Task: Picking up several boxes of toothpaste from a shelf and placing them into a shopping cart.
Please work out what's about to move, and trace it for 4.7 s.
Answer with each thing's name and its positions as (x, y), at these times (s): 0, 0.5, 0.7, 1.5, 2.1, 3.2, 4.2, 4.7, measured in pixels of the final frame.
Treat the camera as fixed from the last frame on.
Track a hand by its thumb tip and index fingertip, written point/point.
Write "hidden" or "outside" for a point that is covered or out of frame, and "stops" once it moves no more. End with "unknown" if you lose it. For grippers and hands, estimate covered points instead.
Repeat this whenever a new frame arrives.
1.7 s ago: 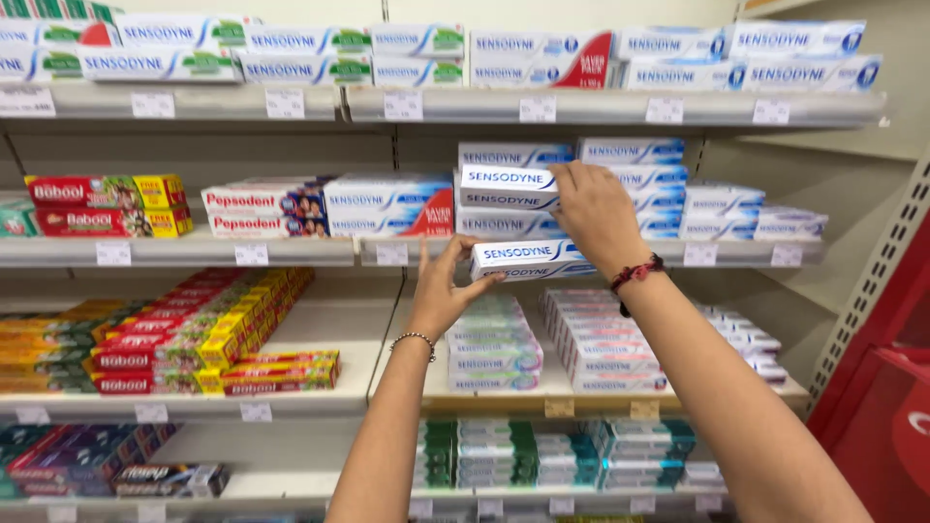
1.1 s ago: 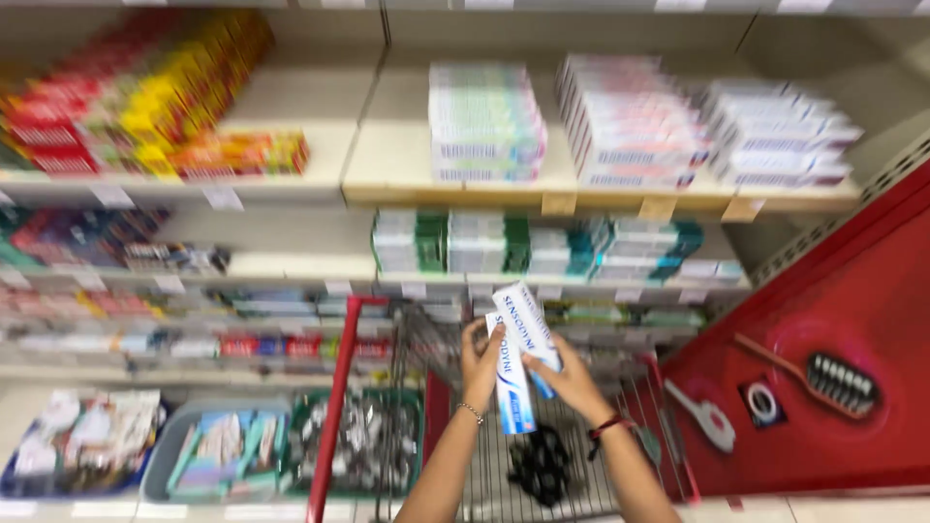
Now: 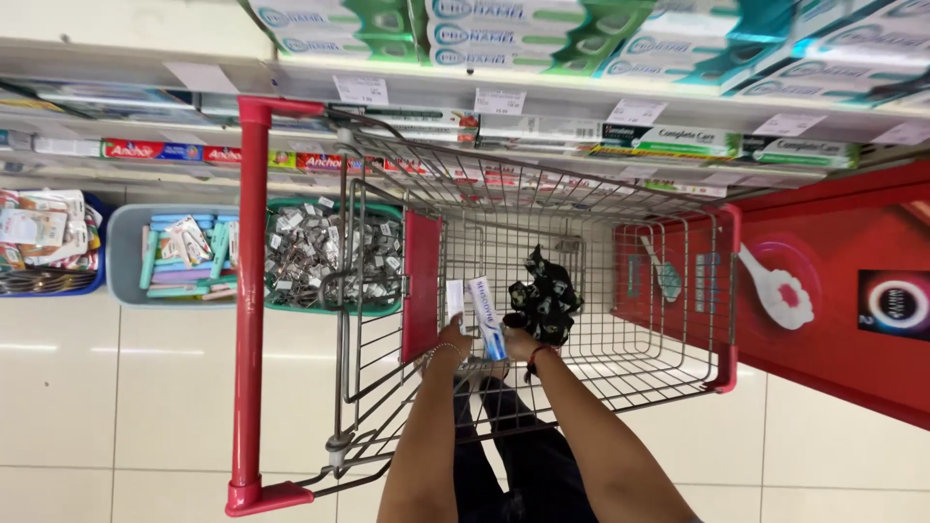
white and blue Sensodyne box: (455, 305) (422, 328) stops
white and blue Sensodyne box: (488, 320) (452, 335) stops
left hand: (468, 338)/(459, 311) (490, 283)/(498, 260) (539, 108)/(560, 68) unknown
right hand: (501, 345)/(495, 334) (517, 266)/(505, 253) (581, 116)/(564, 93) unknown

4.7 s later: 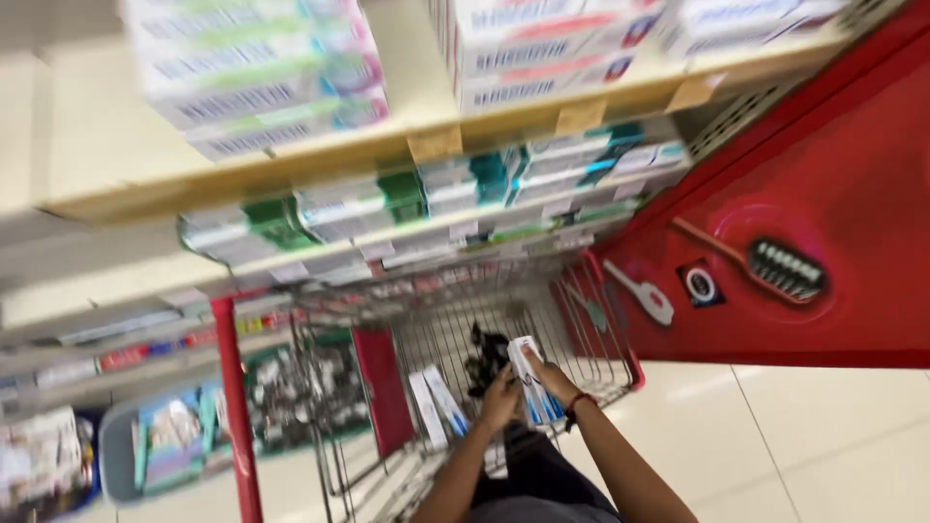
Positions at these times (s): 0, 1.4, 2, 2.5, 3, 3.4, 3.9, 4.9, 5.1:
left hand: (520, 380)/(509, 357) (507, 330)/(509, 305) unknown
right hand: (530, 348)/(529, 380) (528, 308)/(520, 296) unknown

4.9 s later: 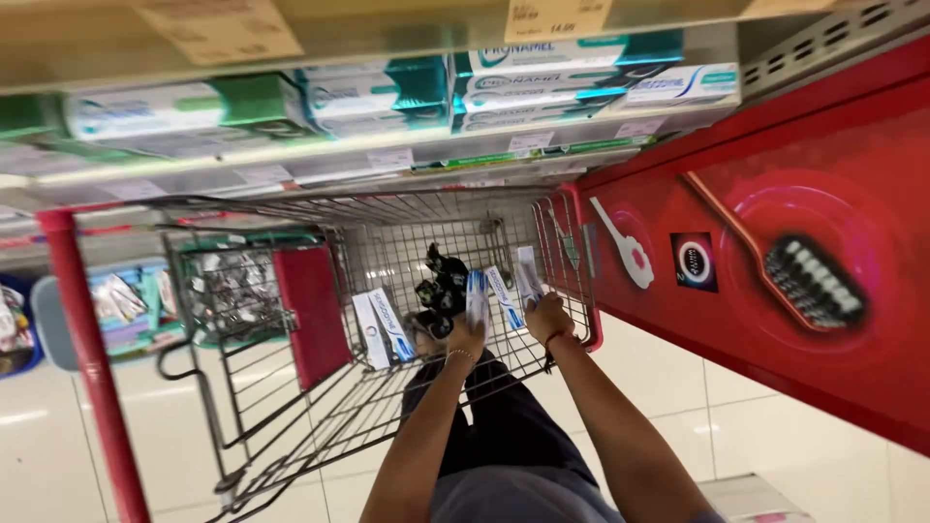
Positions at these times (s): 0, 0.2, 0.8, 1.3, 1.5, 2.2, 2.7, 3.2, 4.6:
white and blue Sensodyne box: (477, 301) (489, 290) (533, 330) hidden hidden hidden hidden hidden hidden
white and blue Sensodyne box: (529, 276) (523, 279) (556, 338) hidden hidden hidden hidden hidden hidden
left hand: (481, 319)/(462, 311) (494, 319)/(480, 299) (494, 260)/(506, 237) unknown
right hand: (529, 299)/(555, 296) (528, 308)/(545, 301) (541, 235)/(535, 226) unknown

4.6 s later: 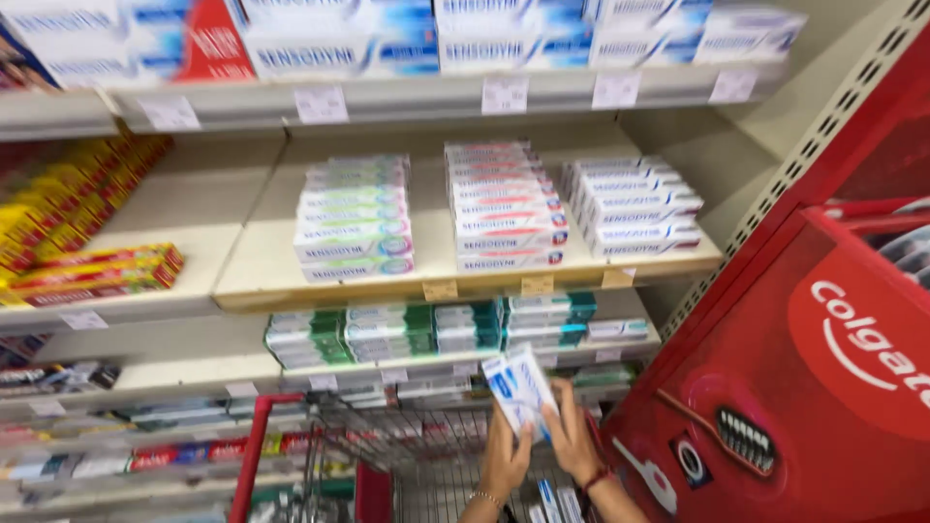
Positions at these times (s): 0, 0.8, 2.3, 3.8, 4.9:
white and blue Sensodyne box: (509, 395) (514, 495) hidden hidden hidden
white and blue Sensodyne box: (533, 385) (532, 491) hidden hidden hidden
pair of white and blue Sensodyne boxes: (491, 3) (491, 3) (491, 3) outside (428, 113)
left hand: (527, 420)/(505, 387) outside (413, 64)/outside (414, 49)/(388, 6) (412, 134)/(398, 98)
right hand: (545, 405)/(546, 384) (539, 522)/(538, 493) (483, 46)/(472, 6) outside (446, 115)/(463, 87)

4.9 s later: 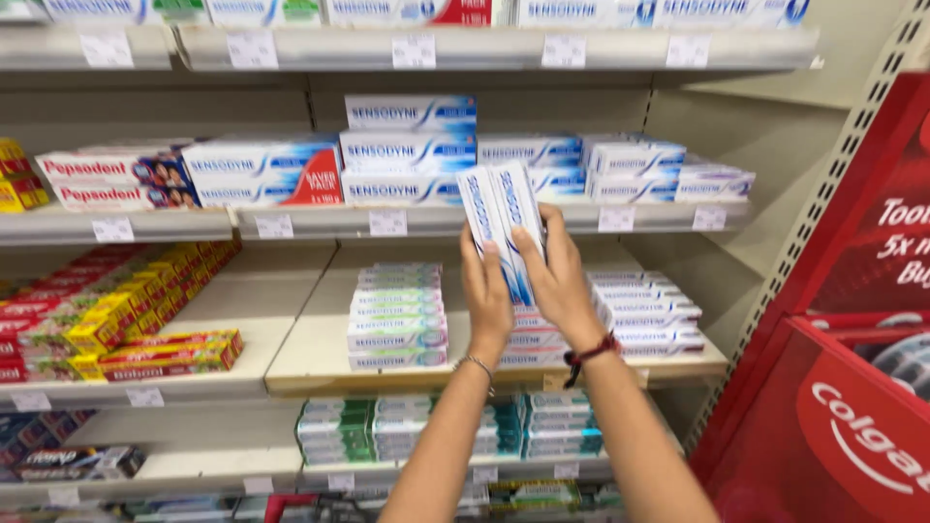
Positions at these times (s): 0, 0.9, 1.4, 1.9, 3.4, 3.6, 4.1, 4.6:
pair of white and blue Sensodyne boxes: (503, 230) outside outside outside stops
pair of white and blue Sensodyne boxes: (530, 150) hidden hidden hidden (524, 174) (519, 148) (525, 170) (528, 167)
left hand: (486, 244)/(474, 218) outside outside outside (518, 225)/(465, 158) stops
right hand: (519, 231)/(530, 212) outside outside (572, 508)/(556, 516) (510, 190)/(523, 160) (506, 159)/(529, 138) (508, 186)/(517, 155) (510, 185)/(520, 151)

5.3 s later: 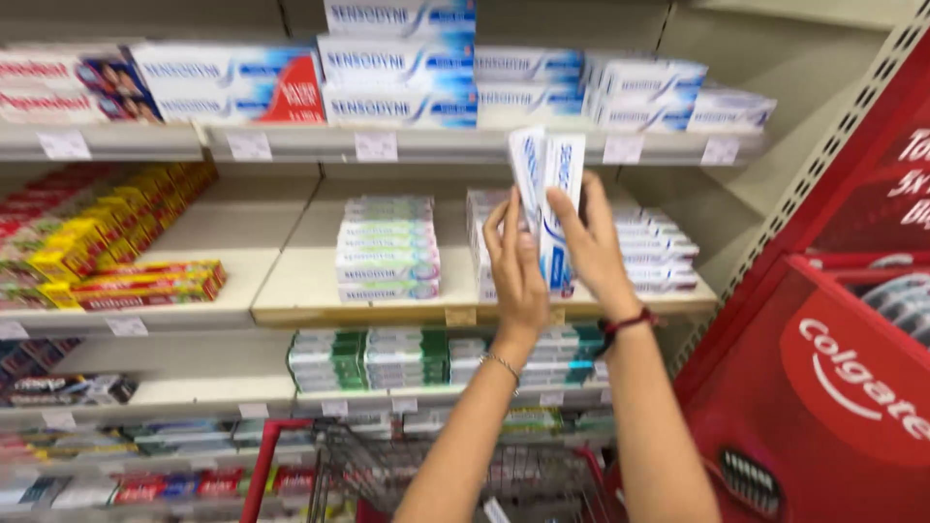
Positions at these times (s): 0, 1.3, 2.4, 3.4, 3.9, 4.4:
pair of white and blue Sensodyne boxes: (548, 203) (548, 509) hidden hidden hidden hidden
pair of white and blue Sensodyne boxes: (529, 64) (529, 64) (529, 64) (526, 58) (521, 81) (520, 89)
left hand: (526, 236)/(522, 192) (528, 514)/(538, 497) (495, 104)/(466, 38) (484, 119)/(460, 54) stops
right hand: (554, 194)/(557, 175) (559, 498)/(564, 494) (531, 80)/(532, 44) (500, 59)/(533, 63) (505, 94)/(538, 70) (517, 125)/(542, 89)

